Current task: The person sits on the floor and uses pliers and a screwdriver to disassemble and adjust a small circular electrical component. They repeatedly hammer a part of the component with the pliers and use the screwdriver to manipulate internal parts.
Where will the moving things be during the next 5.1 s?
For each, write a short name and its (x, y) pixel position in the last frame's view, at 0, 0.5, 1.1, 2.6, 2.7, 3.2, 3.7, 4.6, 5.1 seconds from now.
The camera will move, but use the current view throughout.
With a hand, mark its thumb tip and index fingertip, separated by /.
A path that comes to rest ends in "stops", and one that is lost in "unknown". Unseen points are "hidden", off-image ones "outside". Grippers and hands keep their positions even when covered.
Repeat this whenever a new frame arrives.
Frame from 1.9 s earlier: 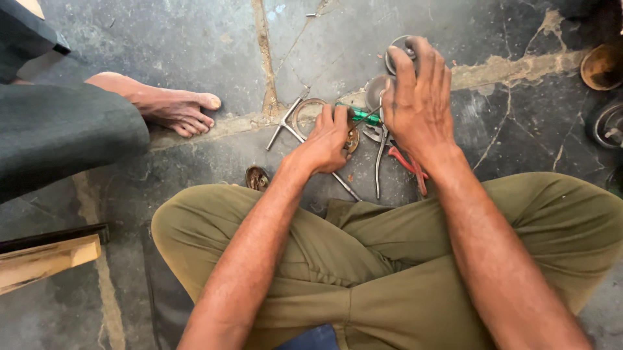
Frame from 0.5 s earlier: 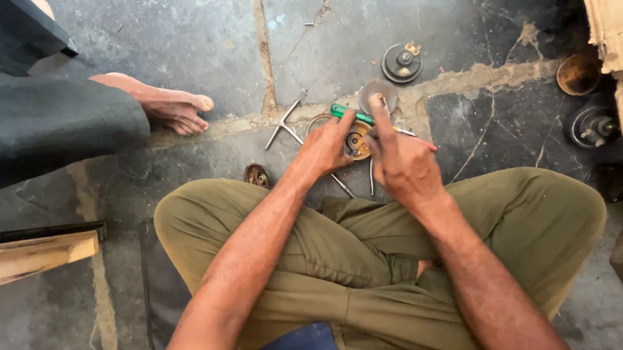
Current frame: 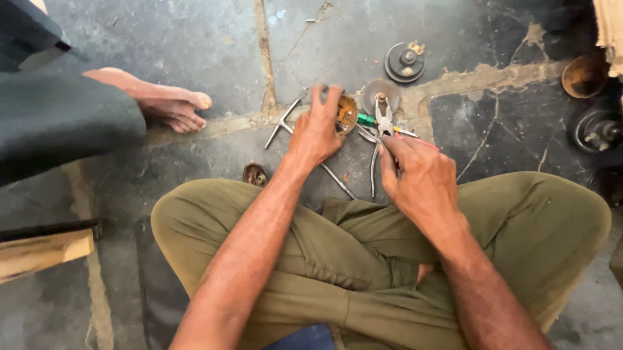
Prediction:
rusty round metal housing: (345, 114) (341, 105) (330, 90) (350, 121) (356, 132) (377, 152) (386, 141) (358, 146) (363, 140)
thin metal rod tool: (368, 131) (354, 134) (357, 127) (405, 126) (424, 113) (447, 93) (449, 125) (384, 121) (375, 106)
left hand: (339, 135)/(339, 89) (339, 125)/(333, 81) (325, 71)/(340, 76) (351, 85)/(356, 116) (361, 99)/(363, 125) (386, 126)/(383, 145) (390, 117)/(389, 133) (352, 125)/(356, 121) (372, 124)/(375, 118)
right hand: (380, 149)/(382, 140) (362, 161)/(365, 147) (377, 156)/(370, 136) (419, 120)/(414, 119) (440, 103)/(428, 108) (469, 64)/(445, 93) (487, 76)/(464, 96) (391, 109)/(392, 103) (386, 127)/(401, 97)

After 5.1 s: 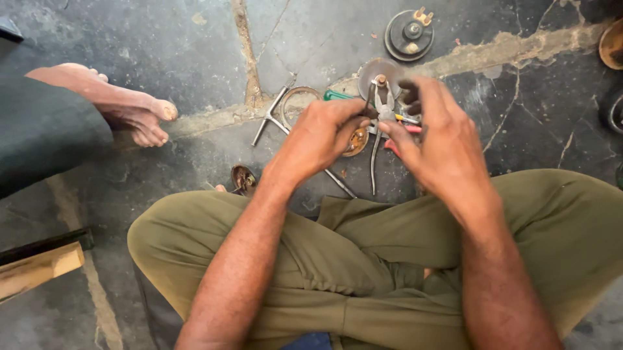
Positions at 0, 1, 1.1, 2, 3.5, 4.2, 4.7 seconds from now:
thin metal rod tool: (370, 97) (393, 127) (396, 127) (402, 143) (395, 139) (398, 146) (396, 146)
pliers with one red handle and one bare handle: (384, 114) (403, 99) (434, 91) (463, 171) (450, 167) (549, 209) (503, 195)
left hand: (367, 121)/(370, 112) (366, 145)/(376, 133) (366, 144)/(374, 134) (365, 152)/(382, 142) (358, 148)/(378, 136) (365, 151)/(377, 142) (364, 152)/(376, 143)
right hand: (384, 126)/(403, 87) (403, 133)/(428, 116) (436, 115)/(443, 94) (452, 208)/(495, 178) (441, 205)/(478, 168) (461, 220)/(532, 205) (456, 224)/(527, 194)

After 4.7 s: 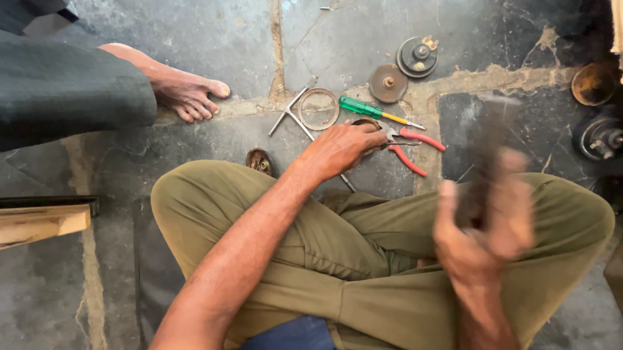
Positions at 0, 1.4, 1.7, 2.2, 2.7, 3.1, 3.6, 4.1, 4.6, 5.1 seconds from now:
rusty round metal housing: (366, 128) (364, 140) (365, 142) (367, 148) (367, 150) (376, 154) (382, 152) (371, 148) (373, 150) (370, 145)
thin metal rod tool: (399, 144) (393, 139) (393, 145) (379, 157) (364, 168) (417, 129) (419, 123) (398, 114) (389, 114) (396, 104)
pliers with one red handle and one bare handle: (487, 160) (434, 138) (403, 128) (398, 137) stops
left hand: (372, 148)/(382, 141) (370, 148)/(377, 139) (343, 157)/(380, 114) (353, 158)/(379, 120) (356, 164)/(372, 113) (360, 167)/(388, 123) (361, 150)/(395, 125) (356, 162)/(380, 114) (353, 149)/(379, 115) (385, 135)/(387, 102)
right hand: (450, 191)/(504, 155) (415, 177)/(453, 131) (396, 154)/(419, 110) (382, 164)/(384, 141) (358, 223)/(350, 197) (434, 114)/(419, 124) (472, 76)/(447, 93) (438, 81)/(421, 102) (429, 81)/(415, 103) (412, 80)/(403, 99)

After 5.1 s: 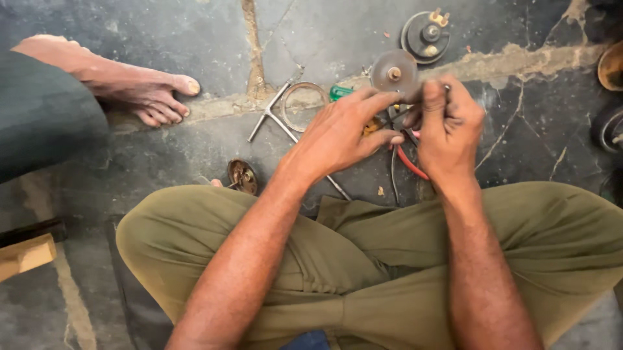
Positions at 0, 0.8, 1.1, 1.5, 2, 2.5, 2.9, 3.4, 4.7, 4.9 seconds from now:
rusty round metal housing: (371, 128) (371, 128) (369, 134) (359, 134) (354, 134) (352, 130) (343, 133) (333, 138) (333, 91) (318, 86)
thin metal rod tool: (407, 110) (412, 97) (411, 108) (411, 122) (416, 119) (414, 118) (411, 118) hidden (377, 131) (371, 133)
pliers with one red handle and one bare handle: (397, 131) (401, 122) (472, 101) (465, 144) (491, 152) (590, 129) (523, 140) (473, 93) (428, 110) (428, 110)
left hand: (391, 142)/(394, 99) (387, 128)/(389, 118) (383, 134)/(400, 118) (377, 144)/(396, 127) (376, 137)/(393, 123) (374, 143)/(391, 125) (371, 140)/(378, 125) (364, 136)/(368, 123) (317, 54)/(321, 85) (311, 44)/(335, 70)
right hand: (432, 82)/(417, 99) (401, 167)/(429, 130) (469, 136)/(479, 116) (466, 200)/(513, 141) (485, 192)/(540, 140) (525, 191)/outside (499, 183)/(566, 134) (450, 147)/(495, 100) (399, 147)/(403, 142) (399, 157)/(403, 148)

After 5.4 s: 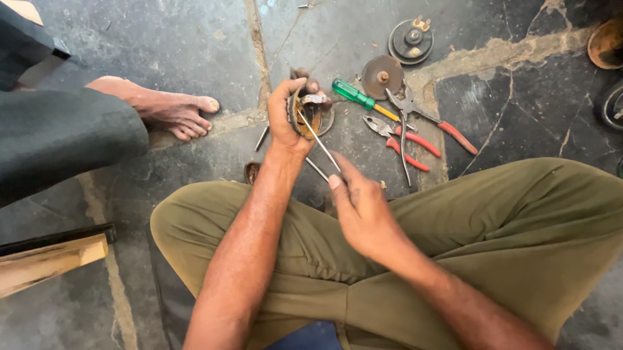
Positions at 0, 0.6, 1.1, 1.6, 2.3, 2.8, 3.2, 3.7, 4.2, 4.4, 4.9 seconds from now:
rusty round metal housing: (308, 113) (294, 93) (307, 99) (316, 106) (324, 108) (320, 109) (346, 131) (332, 124) (340, 138) stops
thin metal rod tool: (323, 147) (313, 154) (336, 133) (329, 139) (334, 144) (333, 126) (389, 133) (392, 121) (349, 124) (354, 123) (355, 118)
left hand: (299, 81)/(303, 73) (284, 75)/(282, 71) (275, 56)/(307, 33) (275, 55)/(321, 40) (302, 65)/(327, 72) (292, 86)/(313, 83) (353, 89)/(360, 106) (330, 132)/(323, 102) (327, 131)/(344, 110) (326, 134)/(338, 112) (321, 136)/(337, 115)
right hand: (334, 180)/(332, 154) (307, 193)/(306, 163) (364, 182)/(355, 151) (358, 182)/(345, 150) (346, 170)/(341, 146) (343, 158)/(341, 133) (400, 151)/(400, 135) (414, 143)/(410, 125) (363, 111)/(363, 85) (367, 111)/(368, 90) (362, 111)/(363, 94)

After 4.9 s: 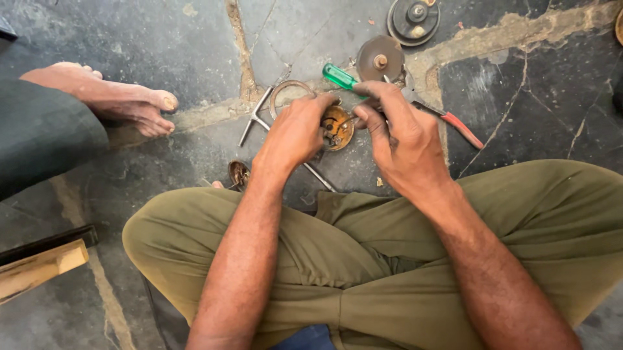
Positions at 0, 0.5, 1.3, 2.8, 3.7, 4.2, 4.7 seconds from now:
rusty round metal housing: (336, 128) (342, 129) (336, 140) (339, 132) (337, 138) (335, 144) (343, 138)
thin metal rod tool: (352, 119) (352, 104) (363, 68) (351, 63) (355, 76) (354, 80) hidden
pliers with one red handle and one bare handle: (419, 106) (419, 106) (403, 93) (534, 4) (517, 3) (435, 51) (468, 29)
left hand: (315, 127)/(332, 101) (336, 127)/(349, 96) (346, 113)/(345, 99) (340, 115)/(335, 110) (342, 123)/(335, 117) (342, 125)/(333, 118) (351, 120)/(350, 103)
right hand: (361, 109)/(362, 88) (358, 105)/(357, 86) (380, 147)/(406, 95) (488, 48)/(515, 1) (471, 21)/outside (426, 72)/(431, 21) (437, 49)/outside

